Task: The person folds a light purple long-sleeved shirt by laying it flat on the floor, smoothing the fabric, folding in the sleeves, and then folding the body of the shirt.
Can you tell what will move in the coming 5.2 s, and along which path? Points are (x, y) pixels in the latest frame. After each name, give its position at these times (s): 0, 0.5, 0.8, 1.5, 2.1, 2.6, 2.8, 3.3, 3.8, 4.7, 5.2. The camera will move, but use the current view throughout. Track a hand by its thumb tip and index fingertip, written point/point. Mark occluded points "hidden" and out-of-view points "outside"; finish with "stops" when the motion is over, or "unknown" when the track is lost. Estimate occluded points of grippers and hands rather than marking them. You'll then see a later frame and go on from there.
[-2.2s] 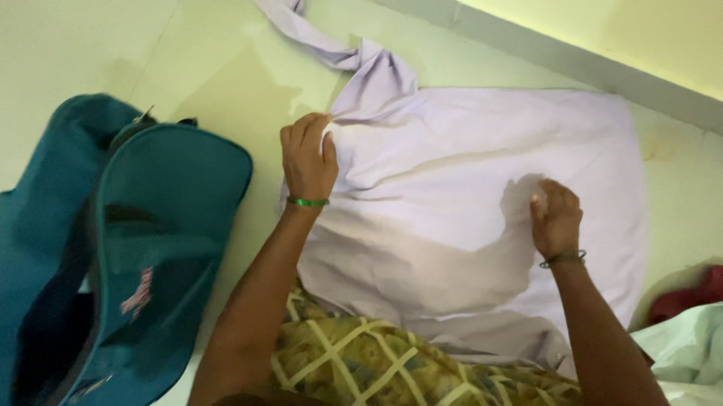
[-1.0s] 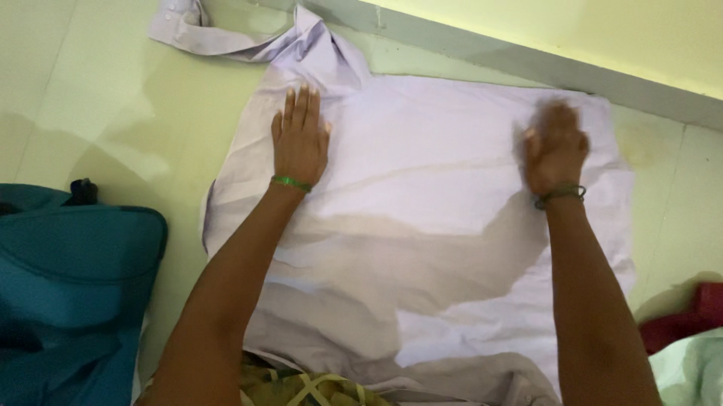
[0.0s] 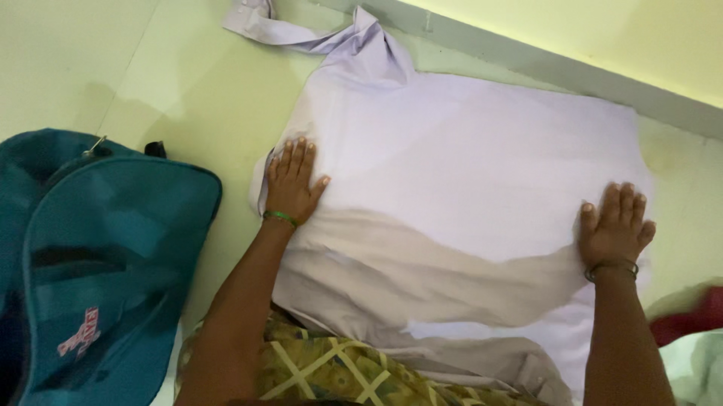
light purple long-sleeved shirt: (458, 209) (458, 209) (458, 209) (458, 209) (458, 209) (442, 224) (446, 233) (441, 254) (449, 242) (449, 227) (441, 232)
left hand: (325, 180)/(310, 146) (318, 226)/(305, 192) (309, 218)/(299, 185) (342, 312)/(333, 242) (338, 325)/(326, 252) (356, 343)/(356, 292) (369, 366)/(388, 342) outside/(411, 390) (383, 405)/(384, 387) (300, 292)/(323, 279) (301, 279)/(319, 264)
right hand: (582, 206)/(611, 184) (499, 258)/(514, 223) (561, 247)/(583, 220) (427, 308)/(439, 254) (529, 349)/(560, 288) (522, 399)/(524, 349) (524, 402)/(526, 382) outside (491, 353)/(477, 342) (350, 347)/(344, 328) (336, 343)/(327, 322)

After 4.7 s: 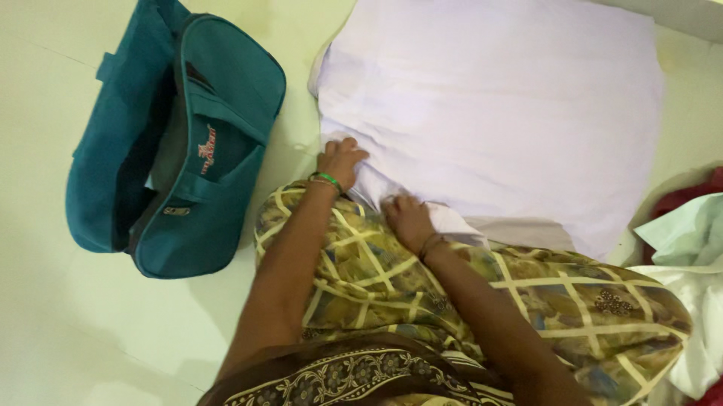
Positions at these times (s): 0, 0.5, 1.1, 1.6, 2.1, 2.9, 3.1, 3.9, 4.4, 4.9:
light purple long-sleeved shirt: (486, 113) (479, 115) (492, 115) (483, 117) (494, 118) (477, 86) (477, 92) (486, 86) (486, 100) (481, 102)
left hand: (348, 168)/(368, 158) (350, 155)/(366, 142) (396, 201)/(402, 177) (419, 241)/(423, 216) (426, 227)/(431, 222) unknown
right hand: (390, 219)/(385, 205) (380, 211)/(372, 194) (523, 206)/(512, 197) (599, 276)/(599, 262) (588, 291)/(597, 270) (638, 136)/(634, 139) (636, 134)/(632, 141) (640, 174)/(640, 181) (627, 209)/(623, 214) (616, 206)/(615, 215)

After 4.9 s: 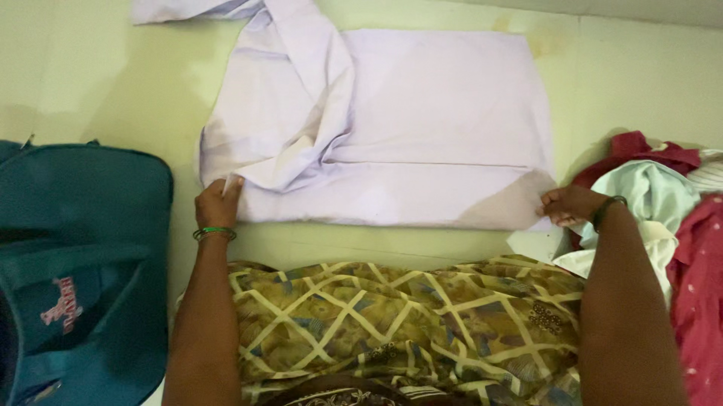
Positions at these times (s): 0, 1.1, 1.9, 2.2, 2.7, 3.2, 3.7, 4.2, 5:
light purple long-sleeved shirt: (382, 130) (391, 130) (387, 127) (389, 125) (392, 126) (402, 127) (381, 128) stops
left hand: (242, 180)/(230, 193) (294, 182)/(284, 149) (277, 126)/(267, 124) (337, 137)/(314, 103) (288, 93)/(267, 79) (243, 157)/(239, 165) (235, 157)/(230, 163) (239, 164)/(231, 173) (243, 177)/(235, 186)
right hand: (535, 196)/(539, 203) (534, 174)/(539, 175) (527, 168)/(535, 171) (530, 172)/(536, 172) (528, 176)/(531, 175) (536, 169)/(538, 179) (545, 164)/(550, 174) (546, 164)/(555, 174) (545, 182)/(562, 190)

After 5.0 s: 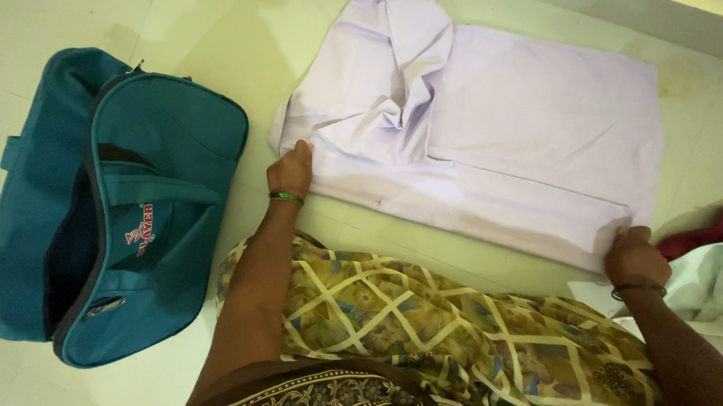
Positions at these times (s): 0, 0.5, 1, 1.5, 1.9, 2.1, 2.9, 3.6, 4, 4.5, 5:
left hand: (312, 148)/(302, 155) (379, 170)/(391, 165) (405, 189)/(416, 165) (399, 193)/(401, 158) (345, 183)/(354, 156) (323, 166)/(325, 136) (394, 189)/(401, 157) (321, 165)/(326, 138) (322, 166)/(327, 138) (322, 167)/(327, 138) (383, 179)/(387, 143)
right hand: (621, 228)/(635, 241) (563, 207)/(562, 200) (449, 213)/(467, 176) (546, 224)/(574, 189) (548, 221)/(578, 187) (548, 223)/(579, 189) (451, 214)/(462, 174) (548, 222)/(568, 188) (556, 221)/(582, 187) stops

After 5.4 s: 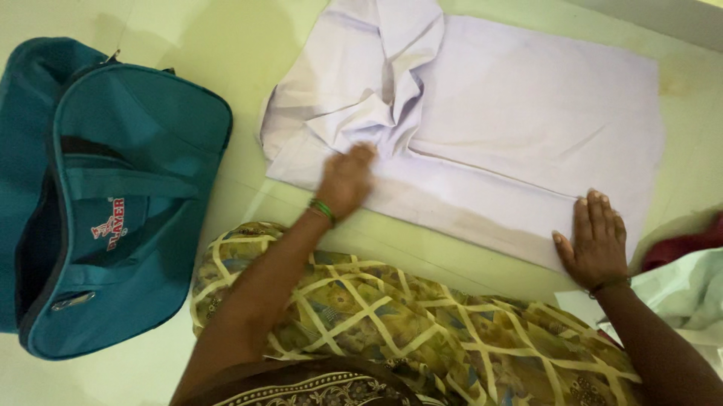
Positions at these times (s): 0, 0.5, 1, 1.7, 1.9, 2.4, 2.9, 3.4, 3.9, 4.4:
light purple long-sleeved shirt: (461, 126) (464, 135) (467, 121) (470, 111) (468, 112) (467, 119) (476, 130) (471, 130) (469, 150) (476, 148)
left hand: (372, 181)/(374, 151) (380, 127)/(358, 92) (353, 77)/(347, 77) (347, 63)/(344, 58) (354, 54)/(350, 47) (321, 79)/(315, 59) (294, 165)/(278, 139) (275, 178)/(272, 149) (262, 161)/(265, 150) (341, 121)/(329, 99)
right hand: (558, 232)/(584, 197) (576, 230)/(585, 204) (612, 203)/(617, 200) (620, 176)/(627, 176) (627, 173)/(631, 174) (631, 175)/(639, 173) (628, 240)/(649, 239) (620, 263)/(631, 247) (629, 268)/(638, 250) (488, 233)/(529, 182)

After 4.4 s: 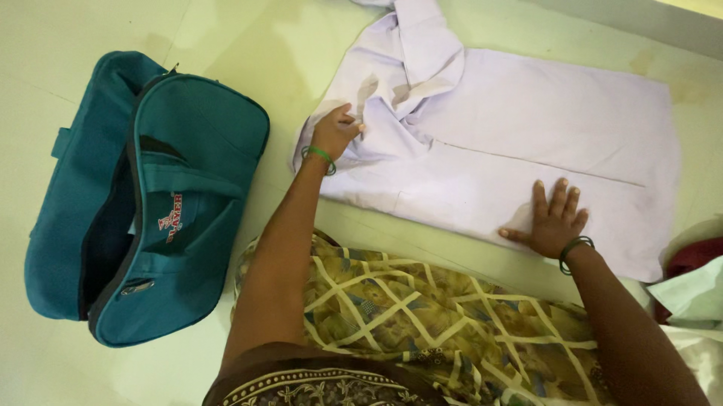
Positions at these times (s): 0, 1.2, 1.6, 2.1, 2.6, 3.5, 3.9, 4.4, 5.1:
left hand: (361, 129)/(349, 110) (359, 184)/(364, 153) (380, 192)/(387, 164) (369, 180)/(375, 155) (401, 188)/(408, 160) (401, 186)/(409, 159) (401, 184)/(408, 157) (480, 216)/(489, 186) (342, 183)/(346, 155)
right hand: (502, 232)/(540, 183) (505, 229)/(544, 180) (503, 232)/(541, 184) (510, 223)/(529, 180) (392, 187)/(414, 150) (547, 199)/(580, 171) (571, 204)/(608, 179) (567, 206)/(603, 180) (575, 202)/(614, 176)

